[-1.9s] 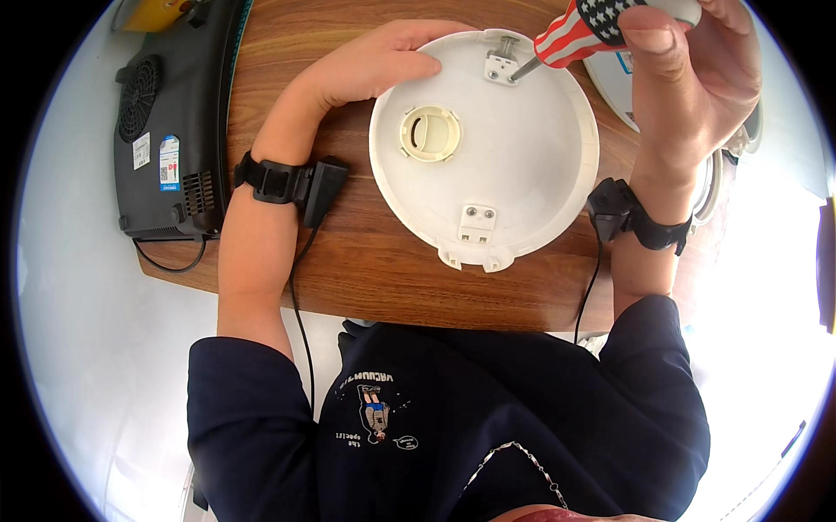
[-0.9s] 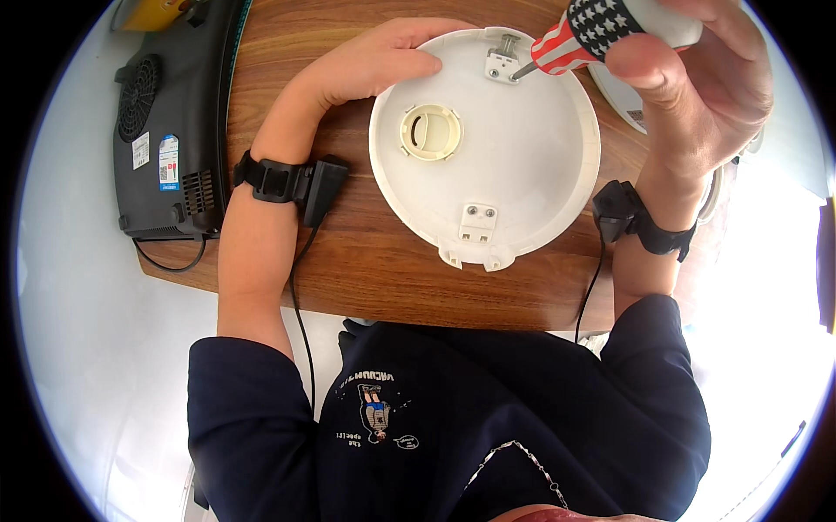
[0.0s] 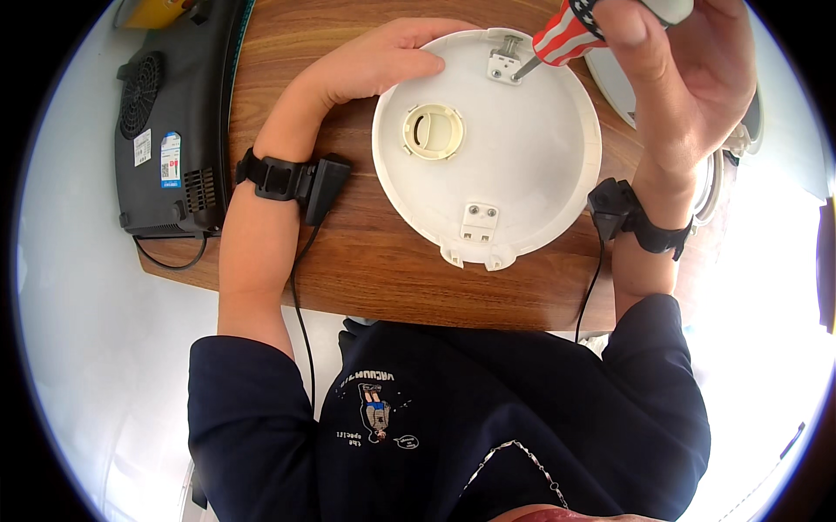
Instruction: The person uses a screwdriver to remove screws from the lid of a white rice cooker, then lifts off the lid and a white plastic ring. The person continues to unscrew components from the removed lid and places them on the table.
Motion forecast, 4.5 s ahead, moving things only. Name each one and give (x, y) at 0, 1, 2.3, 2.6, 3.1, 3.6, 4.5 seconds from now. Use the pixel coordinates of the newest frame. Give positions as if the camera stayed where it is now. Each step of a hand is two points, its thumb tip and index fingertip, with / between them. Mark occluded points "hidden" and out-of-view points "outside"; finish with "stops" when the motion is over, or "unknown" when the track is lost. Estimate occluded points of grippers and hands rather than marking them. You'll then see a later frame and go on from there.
stars-and-stripes screwdriver: (584, 26) (653, 60) (527, 73) (527, 71) (663, 211) (668, 264) outside
small metal screw: (513, 78) outside stops

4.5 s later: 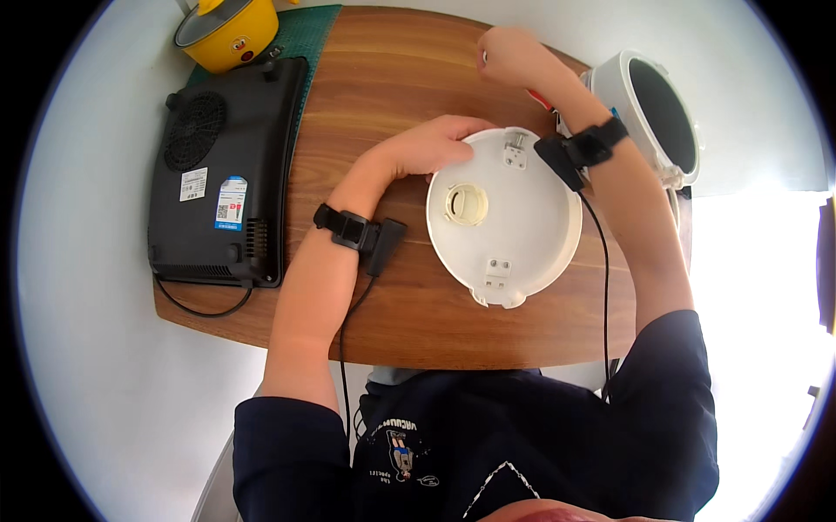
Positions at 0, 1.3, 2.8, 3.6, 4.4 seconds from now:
stars-and-stripes screwdriver: (537, 97) (582, 127) (573, 125) (574, 123) (582, 141)
round white rice cooker lid: (504, 214) (495, 219) hidden (490, 219) (488, 219)
right hand: (486, 67)/(486, 64) (609, 77)/(592, 70) (569, 148)/(576, 84) (568, 123)/(582, 84) (552, 124)/(575, 50)

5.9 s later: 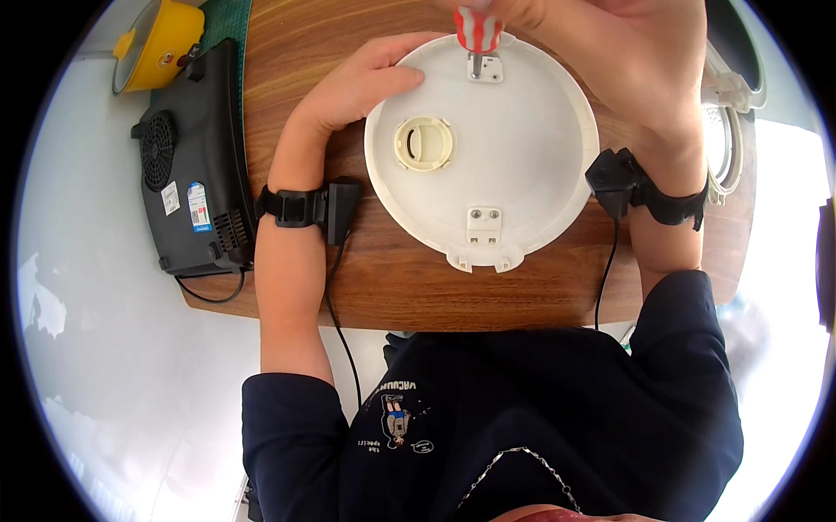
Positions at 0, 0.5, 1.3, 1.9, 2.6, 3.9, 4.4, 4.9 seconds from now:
stars-and-stripes screwdriver: (478, 29) (480, 22) (473, 35) (479, 22) (519, 49) (500, 61) outside hidden
round white rice cooker lid: (482, 150) (482, 150) (480, 150) (481, 150) (488, 148) (491, 146) (496, 146) (498, 141)
left hand: (423, 80)/(456, 48) (422, 79)/(454, 47) (423, 78)/(455, 46) (422, 80)/(456, 48) (433, 79)/(466, 53) (424, 79)/(467, 53) (432, 77)/(471, 53) (434, 74)/(484, 50)
right hand: outside (440, 2)/outside outside outside (484, 59)/(475, 41) (496, 64)/(492, 59) outside outside

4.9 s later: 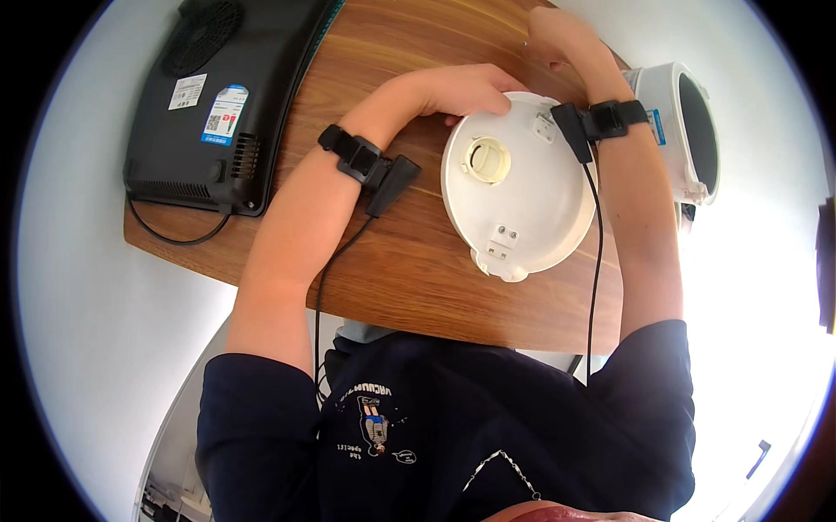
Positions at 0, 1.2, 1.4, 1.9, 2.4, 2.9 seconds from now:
stars-and-stripes screwdriver: hidden (595, 252) (586, 249) (586, 266) (587, 268) (599, 263)
round white rice cooker lid: (517, 183) (515, 179) (513, 180) (513, 180) (512, 182) (499, 179)
right hand: (536, 34)/(542, 35) (683, 248)/(664, 264) (669, 247)/(649, 264) (611, 357)/(618, 309) (640, 357)/(643, 330) (608, 339)/(622, 301)

